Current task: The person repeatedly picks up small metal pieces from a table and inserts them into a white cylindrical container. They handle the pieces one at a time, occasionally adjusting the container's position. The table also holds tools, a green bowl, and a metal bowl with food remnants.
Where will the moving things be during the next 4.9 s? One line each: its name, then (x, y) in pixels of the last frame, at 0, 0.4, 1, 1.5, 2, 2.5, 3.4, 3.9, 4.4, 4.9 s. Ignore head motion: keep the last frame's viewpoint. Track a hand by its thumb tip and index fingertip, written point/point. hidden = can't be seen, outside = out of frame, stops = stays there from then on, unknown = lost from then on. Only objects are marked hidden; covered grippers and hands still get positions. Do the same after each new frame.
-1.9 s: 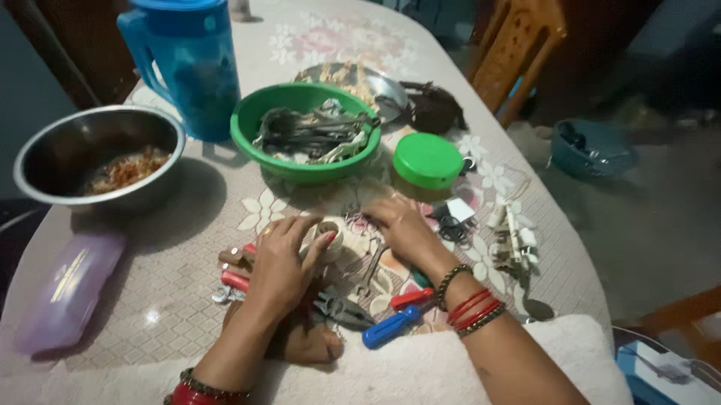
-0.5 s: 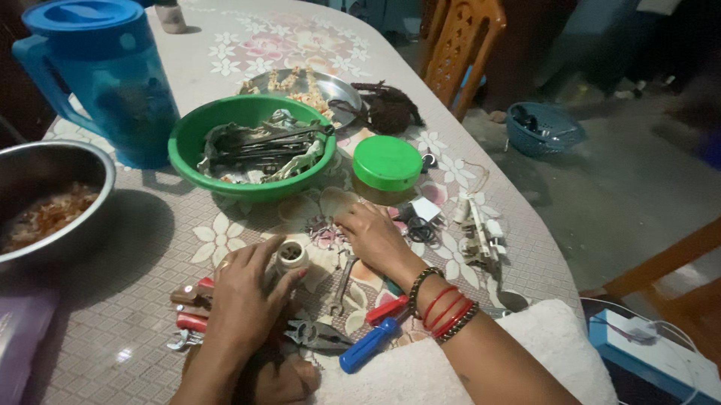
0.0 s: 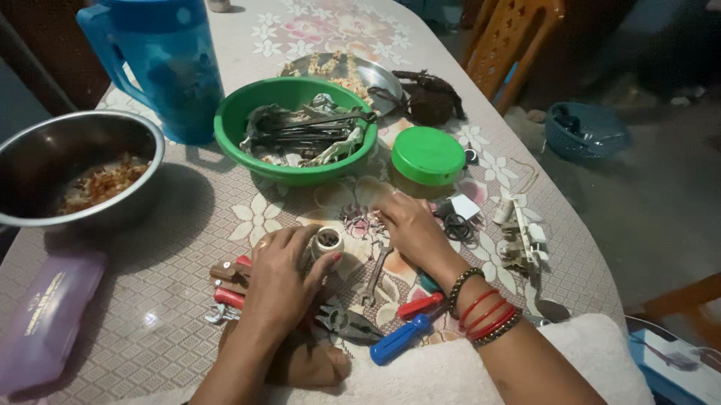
small metal screw: hidden hidden hidden hidden hidden hidden hidden (368, 224) (378, 200) (336, 226)
right hand: (380, 217)/(374, 207) (341, 234)/(327, 211) (371, 228)/(365, 221) (360, 233)/(363, 224) (370, 214)/(374, 208) (375, 230)/(374, 223) (375, 212)/(384, 211) (368, 228)/(367, 217) (377, 198)/(376, 199) (339, 227)/(336, 223)

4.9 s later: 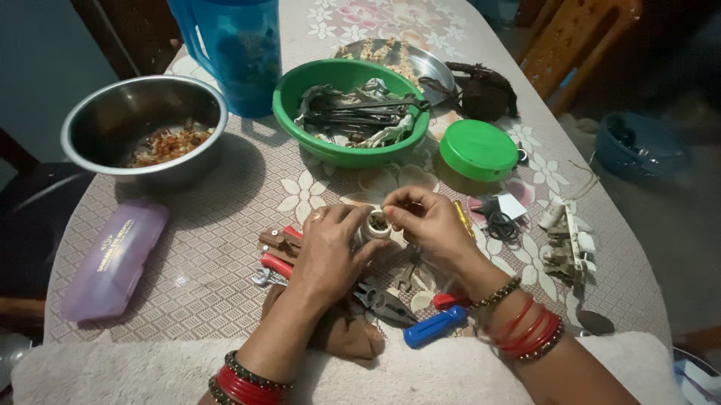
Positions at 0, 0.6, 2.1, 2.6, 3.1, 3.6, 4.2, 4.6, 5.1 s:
small metal screw: hidden hidden hidden hidden hidden hidden hidden (420, 217) (461, 185)
right hand: (389, 212)/(386, 208) (438, 167)/(397, 168) (414, 216)/(419, 210) (435, 207)/(433, 200) (423, 218)/(427, 214) (423, 219)/(422, 212) (424, 220)/(425, 213) (426, 216)/(428, 213) (476, 176)/(470, 182)

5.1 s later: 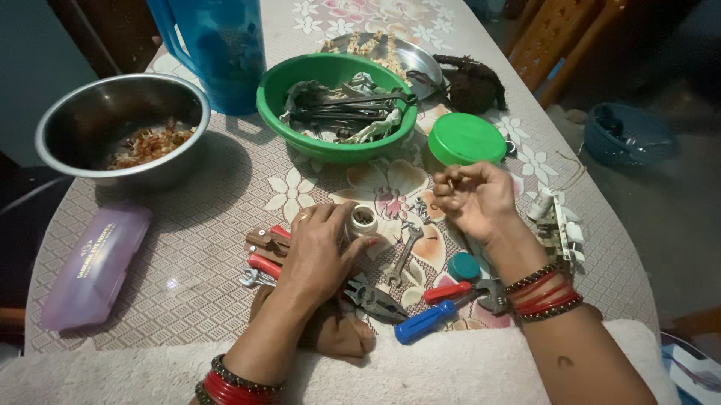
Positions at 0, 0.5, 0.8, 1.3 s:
small metal screw: (451, 180) (436, 212) (421, 206) (366, 213)
right hand: (465, 170)/(459, 176) (435, 218)/(441, 216) (425, 207)/(421, 195) (373, 213)/(363, 190)

